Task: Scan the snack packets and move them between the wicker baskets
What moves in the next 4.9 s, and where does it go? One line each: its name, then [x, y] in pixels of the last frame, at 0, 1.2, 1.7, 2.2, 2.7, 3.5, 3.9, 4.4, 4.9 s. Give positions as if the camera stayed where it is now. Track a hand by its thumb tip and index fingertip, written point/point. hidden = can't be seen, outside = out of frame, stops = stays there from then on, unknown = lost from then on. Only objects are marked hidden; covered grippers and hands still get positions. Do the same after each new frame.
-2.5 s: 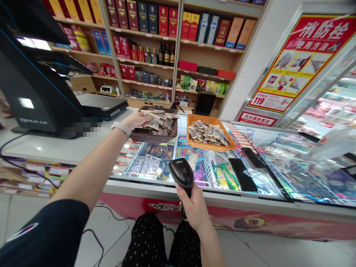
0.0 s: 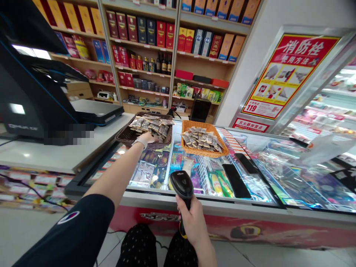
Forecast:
black handheld barcode scanner: [182, 188] [179, 191] [178, 189] [186, 189] [200, 191] [170, 188] [177, 186] stops
small clear snack packet: hidden [170, 160] [168, 159] [175, 157] [197, 132] hidden hidden hidden hidden
small clear snack packet: hidden hidden hidden hidden hidden hidden [153, 132] [166, 158] [165, 158]
right hand: [178, 194]/[175, 197] [174, 197]/[173, 195] [173, 195]/[173, 193] [181, 194]/[179, 195] [196, 194]/[192, 202] [165, 196]/[162, 193] [172, 193]/[169, 196] stops

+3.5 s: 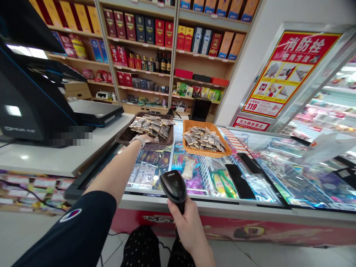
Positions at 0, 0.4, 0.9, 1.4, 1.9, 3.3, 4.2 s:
black handheld barcode scanner: [175, 190] [182, 188] [182, 189] [181, 188] [200, 185] [179, 189] [187, 189]
small clear snack packet: hidden [155, 132] [168, 158] [167, 158] [174, 150] hidden hidden
small clear snack packet: hidden hidden hidden hidden hidden [138, 124] [172, 156]
left hand: [158, 142]/[152, 140] [157, 131]/[153, 136] [170, 163]/[169, 164] [169, 162]/[169, 162] [177, 154]/[175, 154] [142, 126]/[133, 127] [171, 162]/[169, 162]
right hand: [170, 198]/[166, 196] [177, 196]/[174, 198] [178, 195]/[176, 195] [176, 195]/[174, 196] [195, 189]/[191, 192] [174, 196]/[171, 199] [182, 196]/[180, 196]

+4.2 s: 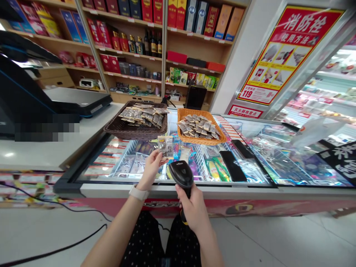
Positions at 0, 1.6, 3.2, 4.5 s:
black handheld barcode scanner: [182, 177] [193, 178] [188, 178] [180, 180]
small clear snack packet: [166, 146] [188, 119] hidden hidden
small clear snack packet: hidden hidden [133, 110] [166, 153]
left hand: [165, 151]/[163, 151] [186, 121]/[186, 121] [138, 113]/[134, 114] [166, 155]/[166, 154]
right hand: [177, 184]/[175, 183] [188, 183]/[186, 187] [184, 184]/[182, 187] [175, 187]/[174, 184]

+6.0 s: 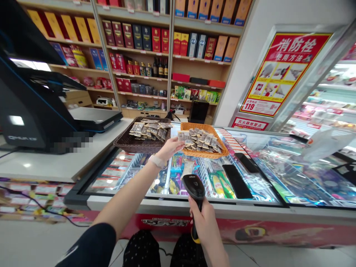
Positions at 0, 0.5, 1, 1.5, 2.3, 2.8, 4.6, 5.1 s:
black handheld barcode scanner: [195, 190] [204, 189] [178, 191] [177, 190] [172, 196] [172, 195] [180, 193] [181, 190]
small clear snack packet: [185, 138] [193, 133] hidden hidden hidden hidden hidden hidden
small clear snack packet: hidden hidden hidden [160, 133] [161, 164] [161, 165] hidden hidden
left hand: [186, 143]/[184, 140] [191, 137]/[189, 133] [160, 135]/[156, 135] [157, 132]/[155, 133] [160, 176]/[162, 167] [160, 177]/[162, 168] unknown
right hand: [190, 195]/[188, 199] [200, 194]/[197, 198] [174, 199]/[171, 202] [173, 198]/[170, 203] [167, 203]/[168, 202] [166, 202]/[167, 201] [175, 198]/[173, 204] [176, 196]/[176, 203]

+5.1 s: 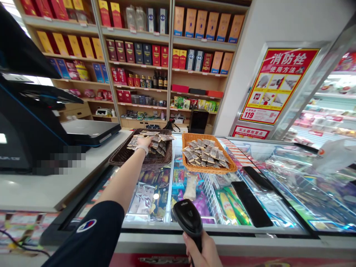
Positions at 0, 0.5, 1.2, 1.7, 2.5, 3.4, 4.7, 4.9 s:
black handheld barcode scanner: [189, 220] [190, 217] [191, 233] [188, 236] [192, 237] [231, 243] [192, 212] [190, 206]
small clear snack packet: hidden hidden [171, 183] [172, 191] [171, 188] [201, 144] hidden hidden
small clear snack packet: hidden hidden hidden hidden hidden hidden [142, 138] [150, 146]
right hand: [183, 231]/[182, 237] [187, 226]/[184, 233] [187, 247]/[184, 246] [181, 251]/[180, 247] [187, 250]/[186, 253] [230, 260]/outside [188, 221]/[184, 224] [186, 217]/[182, 218]

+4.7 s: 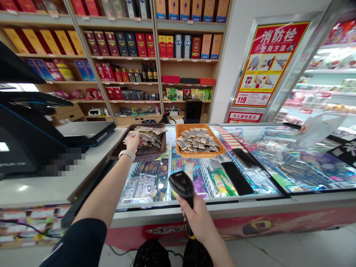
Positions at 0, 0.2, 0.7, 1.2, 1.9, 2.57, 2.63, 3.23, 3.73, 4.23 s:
black handheld barcode scanner: [182, 188] [181, 184] [173, 195] [170, 199] [183, 194] [203, 190] [202, 190] [173, 195] [177, 193] [178, 199]
small clear snack packet: [135, 133] [143, 140] [157, 170] [157, 170] [162, 161] [195, 133] [194, 133] hidden hidden hidden
small clear snack packet: hidden hidden hidden hidden hidden hidden hidden hidden [150, 134] [156, 146]
left hand: [140, 135]/[142, 137] [140, 141]/[135, 144] [159, 182]/[156, 175] [159, 180]/[155, 174] [163, 168]/[161, 162] [198, 135]/[196, 129] [196, 137]/[194, 130] [154, 132]/[153, 131] [154, 132]/[151, 131] [154, 154]/[150, 151]
right hand: [179, 195]/[177, 199] [176, 192]/[175, 194] [168, 204]/[169, 203] [164, 209]/[166, 207] [179, 200]/[178, 202] [199, 194]/[196, 196] [198, 193]/[196, 196] [169, 202]/[167, 203] [173, 200]/[173, 202] [173, 210]/[172, 209]

